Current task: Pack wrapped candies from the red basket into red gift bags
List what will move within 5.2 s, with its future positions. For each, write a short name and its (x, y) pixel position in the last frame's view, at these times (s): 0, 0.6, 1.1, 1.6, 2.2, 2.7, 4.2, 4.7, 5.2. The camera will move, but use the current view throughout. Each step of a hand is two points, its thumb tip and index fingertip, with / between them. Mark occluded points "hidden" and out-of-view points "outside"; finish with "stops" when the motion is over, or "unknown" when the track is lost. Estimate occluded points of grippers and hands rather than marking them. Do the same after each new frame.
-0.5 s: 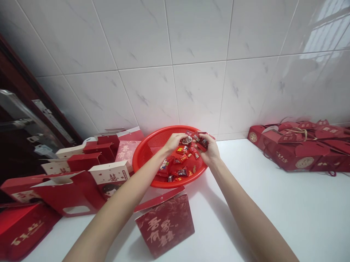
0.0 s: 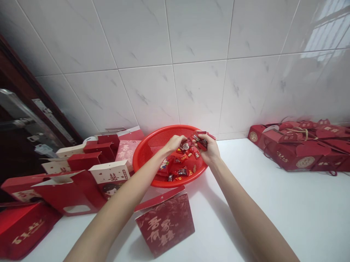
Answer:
red, yellow and white snack packet: (182, 149) (182, 149) (182, 149) (185, 149) (185, 140) (186, 134) (192, 134) stops
left hand: (186, 139)/(184, 145) (189, 129)/(190, 135) (193, 136)/(191, 135) (186, 153)/(190, 150) (185, 147)/(188, 137) (193, 141)/(191, 127) (195, 168)/(197, 166) (178, 148)/(175, 149) (179, 164)/(177, 156)

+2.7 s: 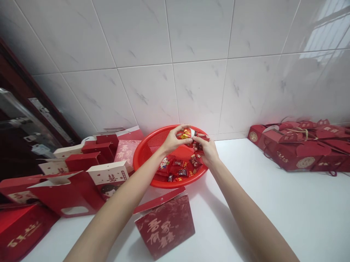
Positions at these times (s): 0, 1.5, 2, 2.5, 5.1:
left hand: (193, 141)/(191, 127) (195, 168)/(197, 166) (178, 148)/(174, 149) (178, 164)/(176, 156) (196, 164)/(194, 156)

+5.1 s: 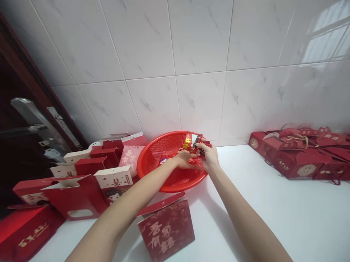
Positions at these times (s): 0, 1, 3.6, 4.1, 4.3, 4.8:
left hand: (197, 171)/(195, 162) (194, 163)/(191, 167) unknown

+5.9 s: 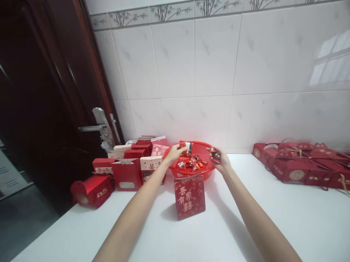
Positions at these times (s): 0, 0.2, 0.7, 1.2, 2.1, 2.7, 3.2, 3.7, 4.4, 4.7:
handful of wrapped candies: (215, 155) (218, 161) (223, 171) (231, 178) (223, 177) (209, 165) (205, 159) (205, 155) (203, 160) (203, 161)
red, yellow and white snack packet: (185, 148) (179, 151) (169, 151) (166, 155) (181, 160) (183, 152) (181, 149) (185, 151) (184, 149) (188, 154)
left hand: (190, 147)/(187, 148) (184, 148)/(181, 151) (172, 147)/(171, 150) (168, 150)/(167, 144) (182, 159)/(188, 153) (190, 155)/(195, 153) (191, 153)/(190, 155) (194, 159)/(192, 160) (192, 153)/(192, 155) (198, 158)/(198, 160)
right hand: (210, 146)/(214, 149) (213, 151)/(216, 153) (217, 160)/(221, 161) (225, 167)/(229, 168) (216, 165)/(218, 166) (199, 157)/(201, 155) (195, 149)/(201, 152) (192, 157)/(199, 152) (198, 143)/(198, 154) (199, 142)/(199, 152)

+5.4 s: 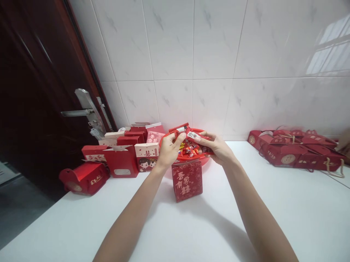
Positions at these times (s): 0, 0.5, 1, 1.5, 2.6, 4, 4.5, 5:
dark red gift bag with gold characters: (187, 180) (187, 180) (187, 180) (187, 180) (187, 180) (194, 190) (195, 191) (199, 187)
handful of wrapped candies: (200, 141) (209, 135) (206, 138) (205, 136) (209, 141) (203, 153) (198, 162) (234, 149)
red, yellow and white snack packet: (180, 133) (184, 134) (184, 134) (181, 130) (189, 148) (193, 169) (193, 176) (204, 180)
left hand: (189, 132)/(191, 136) (193, 135)/(194, 138) (198, 145)/(196, 139) (193, 137)/(190, 133) (194, 148)/(181, 120) (196, 192)/(197, 168) (196, 191)/(197, 163) (201, 196)/(201, 168)
right hand: (194, 138)/(198, 138) (204, 129)/(209, 131) (196, 136)/(207, 133) (199, 130)/(205, 129) (199, 140)/(203, 137) (194, 161)/(193, 158) (200, 167)/(195, 169) (224, 151)/(223, 146)

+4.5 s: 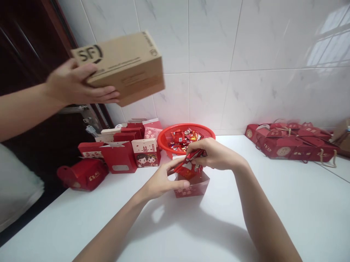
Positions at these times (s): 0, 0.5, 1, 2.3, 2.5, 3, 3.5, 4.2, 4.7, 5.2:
dark red gift bag with gold characters: (191, 184) (194, 180) (207, 170) (204, 164) (205, 168) (206, 171) (204, 160) (205, 157) stops
handful of wrapped candies: (194, 156) (228, 142) (218, 152) (219, 146) (219, 154) (226, 147) (214, 140) (219, 140) hidden hidden
red, yellow and white snack packet: (190, 170) (201, 174) (201, 174) (201, 174) (201, 174) hidden hidden hidden hidden hidden
left hand: (192, 184)/(193, 157) (196, 189)/(197, 162) (210, 182)/(215, 159) (206, 178)/(208, 155) (206, 184)/(209, 157) (204, 189)/(209, 159) (206, 183)/(211, 155) (210, 190)/(220, 166) (198, 166)/(209, 166) (201, 174)/(209, 163)
right hand: (196, 161)/(191, 163) (218, 144)/(217, 140) (211, 156)/(207, 157) (213, 151)/(211, 151) (217, 158)/(211, 158) (215, 152)/(215, 155) (209, 145)/(205, 149) (215, 145)/(210, 151) (215, 147)/(213, 153) (214, 148)/(210, 157)

